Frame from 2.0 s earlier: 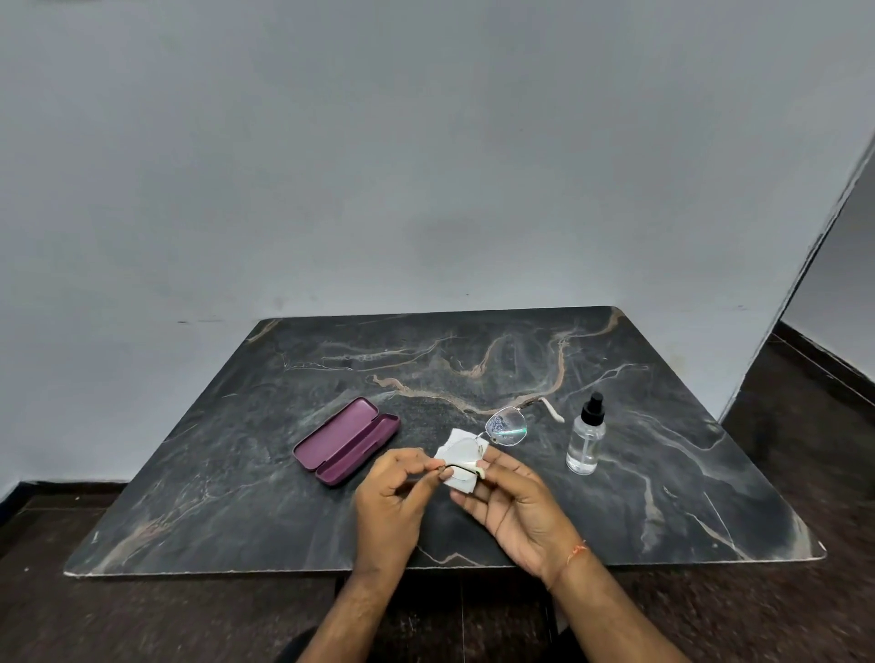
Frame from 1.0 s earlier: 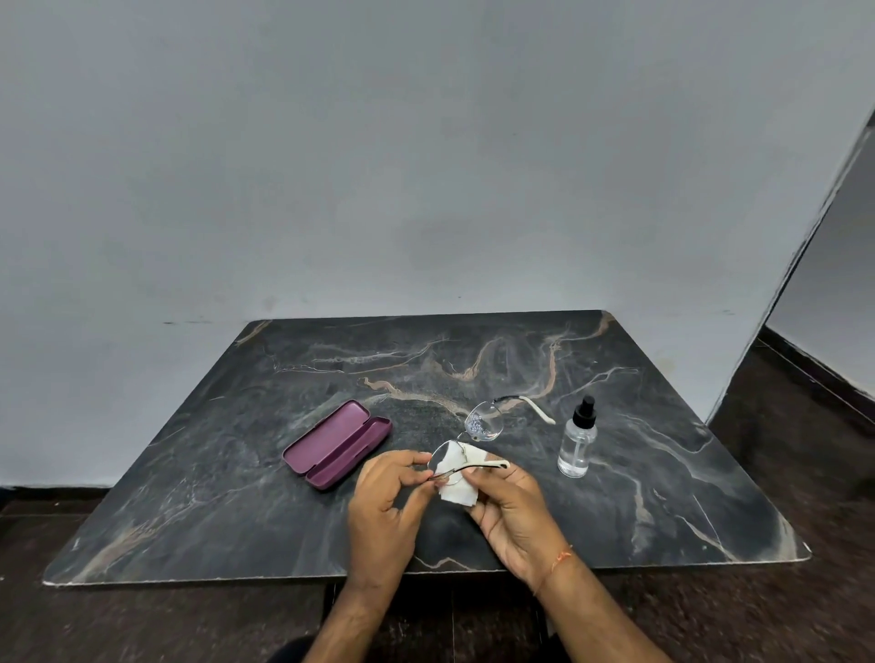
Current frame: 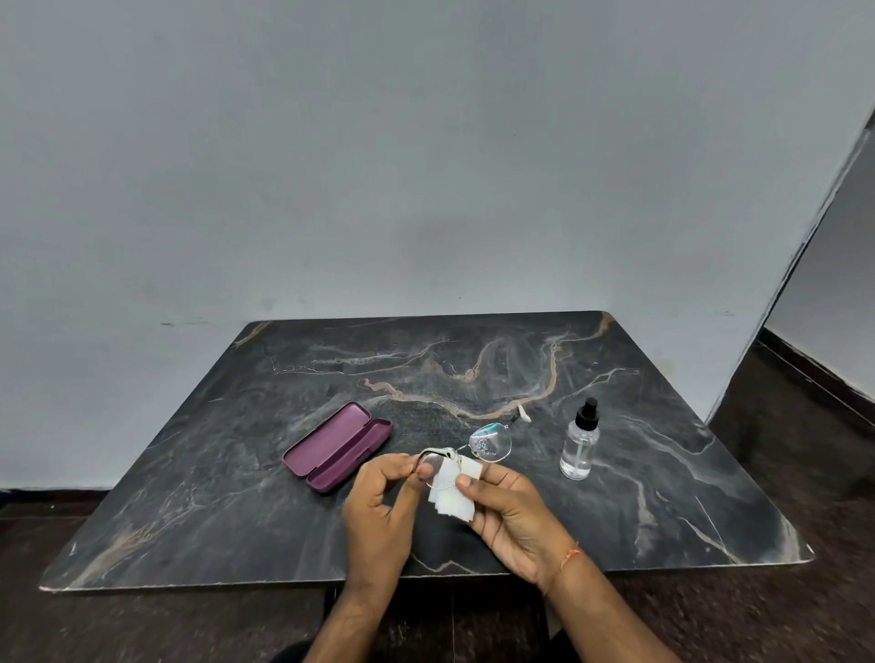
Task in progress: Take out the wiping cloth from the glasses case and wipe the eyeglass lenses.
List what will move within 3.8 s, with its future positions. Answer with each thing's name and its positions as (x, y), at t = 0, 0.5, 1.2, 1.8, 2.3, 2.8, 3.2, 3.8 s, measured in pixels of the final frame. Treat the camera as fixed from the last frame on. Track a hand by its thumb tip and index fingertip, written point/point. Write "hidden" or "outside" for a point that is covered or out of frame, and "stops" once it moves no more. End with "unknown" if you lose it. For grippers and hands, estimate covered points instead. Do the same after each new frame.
white wiping cloth: (454, 485) (477, 453) (481, 463) (480, 459) (485, 446) (484, 447) (488, 448) (489, 441)
right hand: (454, 484)/(439, 466) (499, 450)/(480, 440) (497, 457)/(482, 448) (501, 458)/(484, 447) (506, 459)/(493, 439) (508, 458)/(493, 441) (495, 451)/(508, 433) (499, 458)/(513, 427)

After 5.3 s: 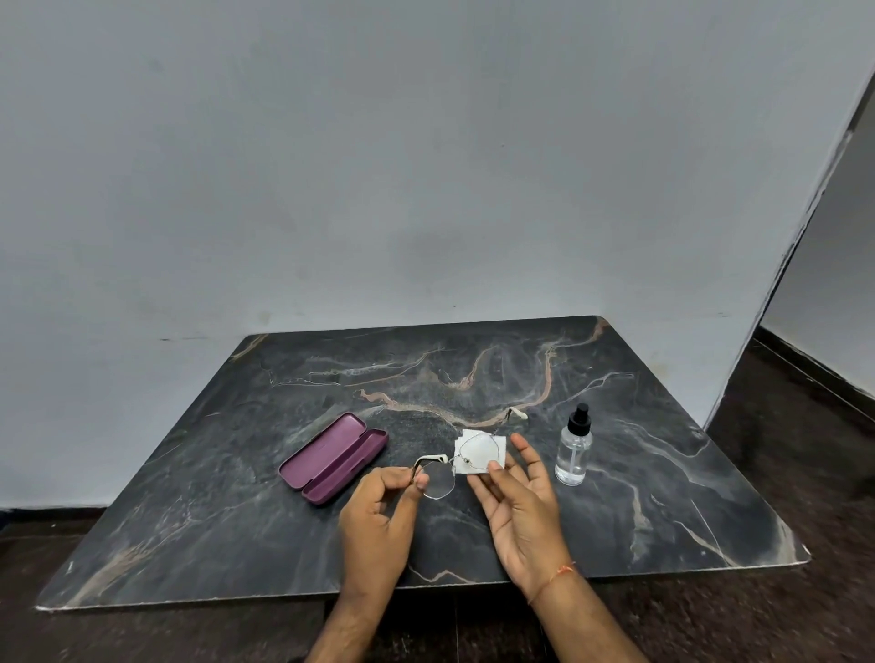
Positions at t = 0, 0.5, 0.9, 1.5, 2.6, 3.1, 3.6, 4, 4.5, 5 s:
thin metal-framed eyeglasses: (455, 459) (454, 460) (455, 459) (450, 455) (457, 466) (461, 472) (443, 458) (453, 470) (454, 478) (459, 474)
white wiping cloth: (480, 452) (477, 459) (480, 458) (466, 470) (433, 494) (432, 484) (455, 511) (446, 467) stops
right hand: (487, 469)/(505, 440) (487, 468)/(504, 440) (487, 469)/(507, 438) (481, 465)/(489, 443) (447, 490)/(449, 461) (447, 498)/(447, 461) (462, 504)/(471, 484) (458, 484)/(455, 479) (451, 494)/(446, 479) (453, 487)/(448, 466)

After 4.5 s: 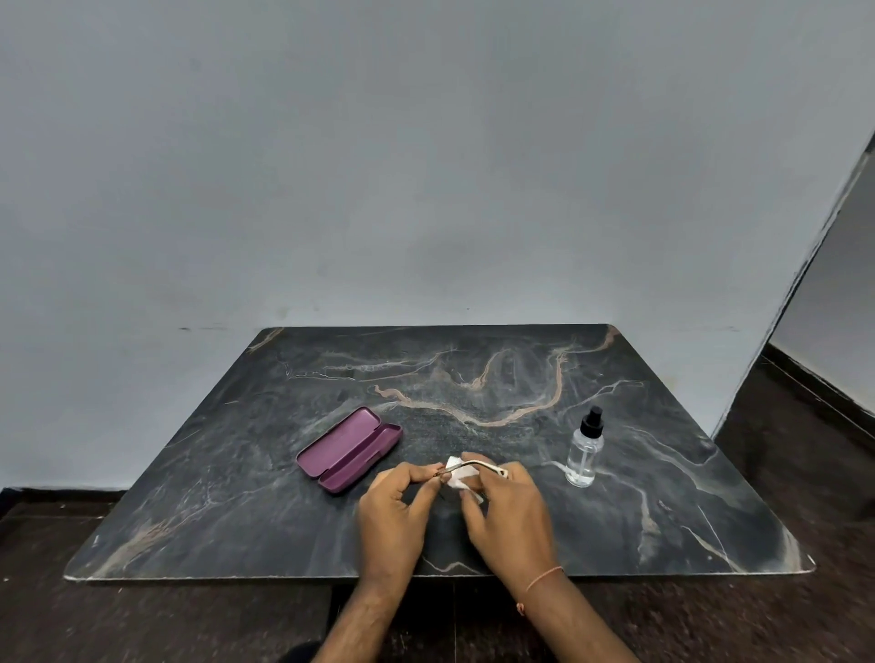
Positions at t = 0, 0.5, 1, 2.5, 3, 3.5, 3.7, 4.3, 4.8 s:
white wiping cloth: (459, 472) (462, 466) (455, 462) (515, 466) (483, 476) (492, 484) (488, 473) stops
right hand: (464, 489)/(460, 474) (466, 482)/(462, 461) (460, 477)/(462, 448) (517, 479)/(523, 468) (493, 497)/(496, 488) (498, 494)/(503, 483) (495, 494)/(496, 476) (486, 488)/(493, 458) (490, 483)/(495, 456)

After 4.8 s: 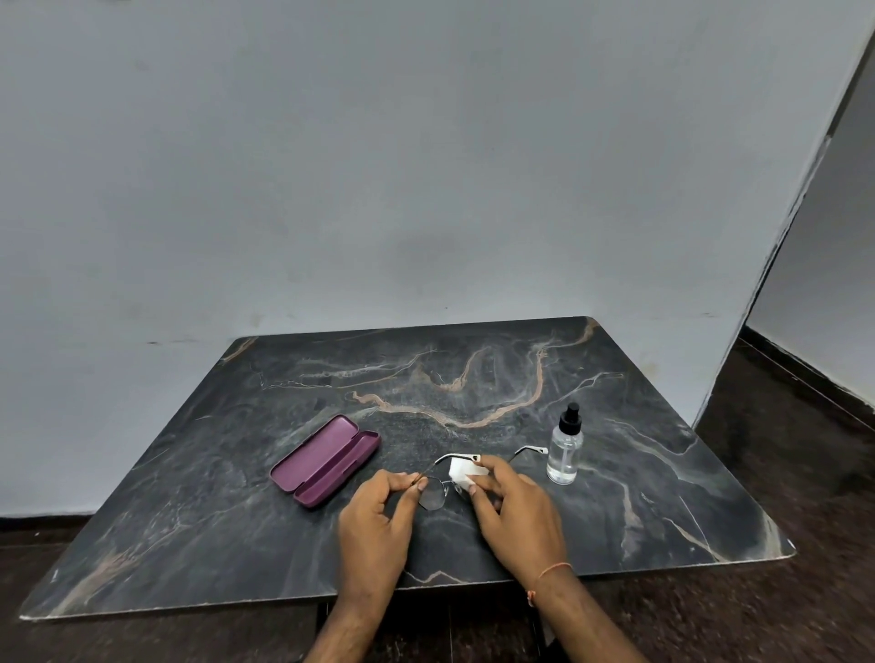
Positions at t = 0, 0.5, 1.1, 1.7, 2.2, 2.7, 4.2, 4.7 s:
thin metal-framed eyeglasses: (448, 483) (449, 482) (443, 483) (445, 484) (437, 478) (427, 464) (424, 460) (414, 456)
left hand: (418, 488)/(419, 486) (415, 486)/(415, 486) (411, 483)/(410, 482) (413, 483)/(413, 482) (399, 475)/(398, 480) (379, 466)/(377, 470) (374, 466)/(374, 471) (369, 466)/(368, 470)
right hand: (471, 486)/(475, 459) (480, 486)/(480, 460) (474, 497)/(470, 469) (463, 484)/(468, 454) (475, 496)/(471, 476) (482, 471)/(473, 465) (479, 460)/(475, 451) (490, 463)/(490, 448)

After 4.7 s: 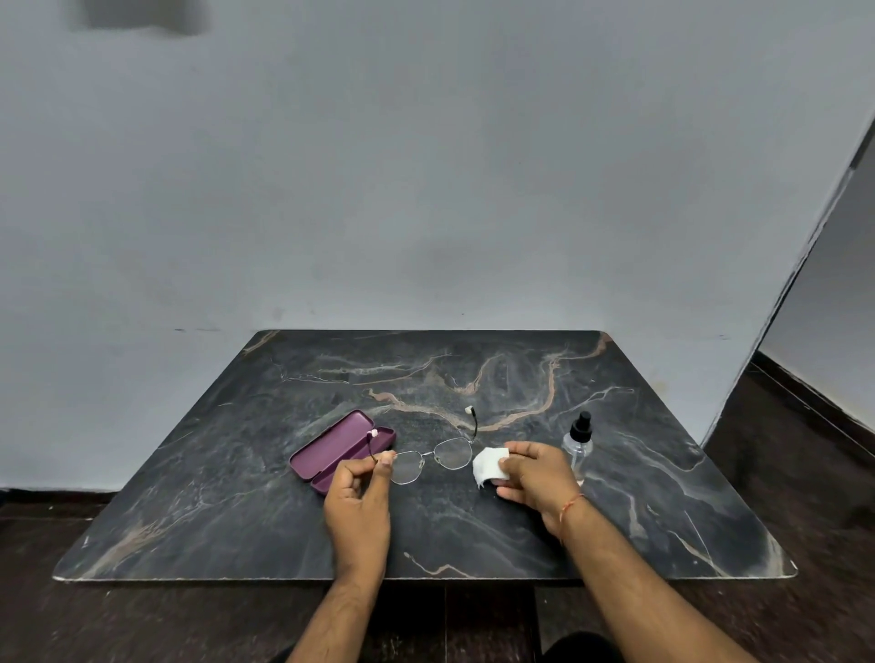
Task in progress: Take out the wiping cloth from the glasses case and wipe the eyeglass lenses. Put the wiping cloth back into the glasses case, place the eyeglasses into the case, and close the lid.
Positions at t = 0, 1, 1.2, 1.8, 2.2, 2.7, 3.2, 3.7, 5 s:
thin metal-framed eyeglasses: (429, 454) (454, 483) (458, 484) (460, 498) (464, 509) (468, 523) (470, 526) (468, 540) (434, 525)
white wiping cloth: (489, 466) (503, 479) (503, 479) (503, 479) (503, 479) (503, 479) (503, 479) (503, 479) (455, 453)
left hand: (385, 460)/(385, 464) (414, 469)/(409, 468) (421, 475)/(414, 465) (426, 499)/(416, 489) (436, 524)/(414, 509) (440, 538)/(418, 524) (445, 542)/(425, 526) (453, 552)/(422, 522) (407, 465)/(414, 462)
right hand: (501, 466)/(501, 452) (473, 473)/(475, 472) (475, 477)/(478, 479) (474, 482)/(477, 477) (475, 498)/(476, 489) (484, 520)/(484, 512) (492, 530)/(488, 523) (499, 542)/(494, 535) (473, 447)/(471, 452)

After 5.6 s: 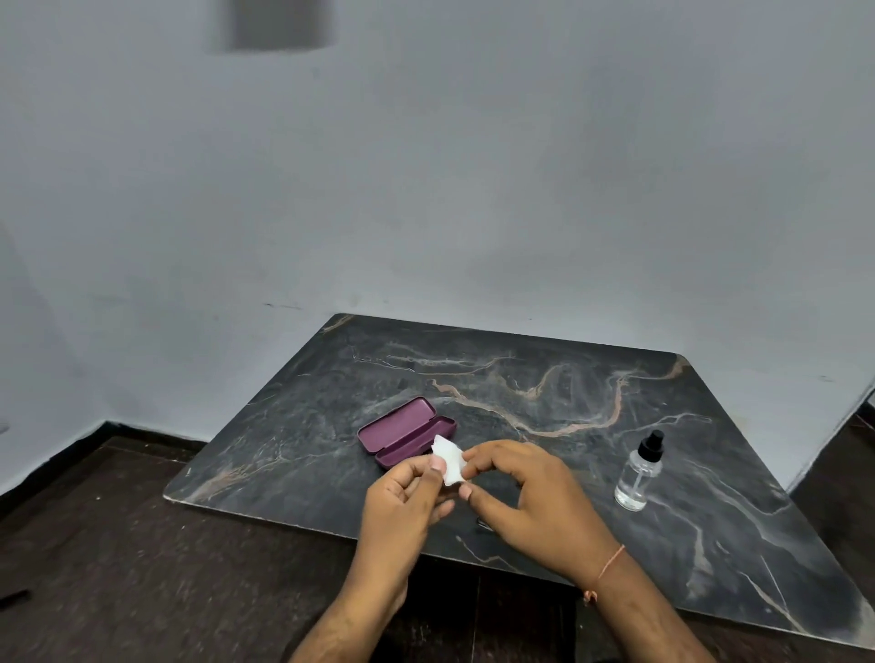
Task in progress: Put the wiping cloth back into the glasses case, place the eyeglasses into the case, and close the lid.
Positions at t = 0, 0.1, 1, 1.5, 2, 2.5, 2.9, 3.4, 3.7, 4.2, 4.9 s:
thin metal-framed eyeglasses: (484, 525) (484, 525) (484, 525) (484, 525) (484, 525) (484, 525) (484, 525) (484, 525) (484, 525) (484, 525) (523, 537)
white wiping cloth: (448, 461) (443, 466) (437, 462) (423, 472) (420, 449) (413, 432) (413, 446) (426, 451) (457, 459) (475, 471) (476, 471)
purple glasses case: (406, 432) (406, 432) (406, 432) (406, 432) (406, 432) (406, 432) (404, 429) (417, 432) (453, 439) (474, 451) (472, 453)
left hand: (435, 462)/(451, 462) (431, 463)/(444, 469) (396, 462)/(401, 471) (404, 476)/(393, 462) (398, 450)/(393, 449) (396, 439)/(381, 448) (392, 459)/(381, 446) (389, 459)/(388, 425) (417, 464)/(416, 429) (441, 468)/(435, 431) (441, 469)/(435, 430)
right hand: (464, 489)/(464, 474) (454, 497)/(458, 470) (477, 456)/(469, 452) (442, 470)/(455, 447) (440, 440)/(439, 430) (430, 414)/(431, 409) (434, 438)/(430, 419) (459, 450)/(459, 421) (498, 467)/(496, 433) (518, 465)/(527, 434) (510, 527)/(555, 530)

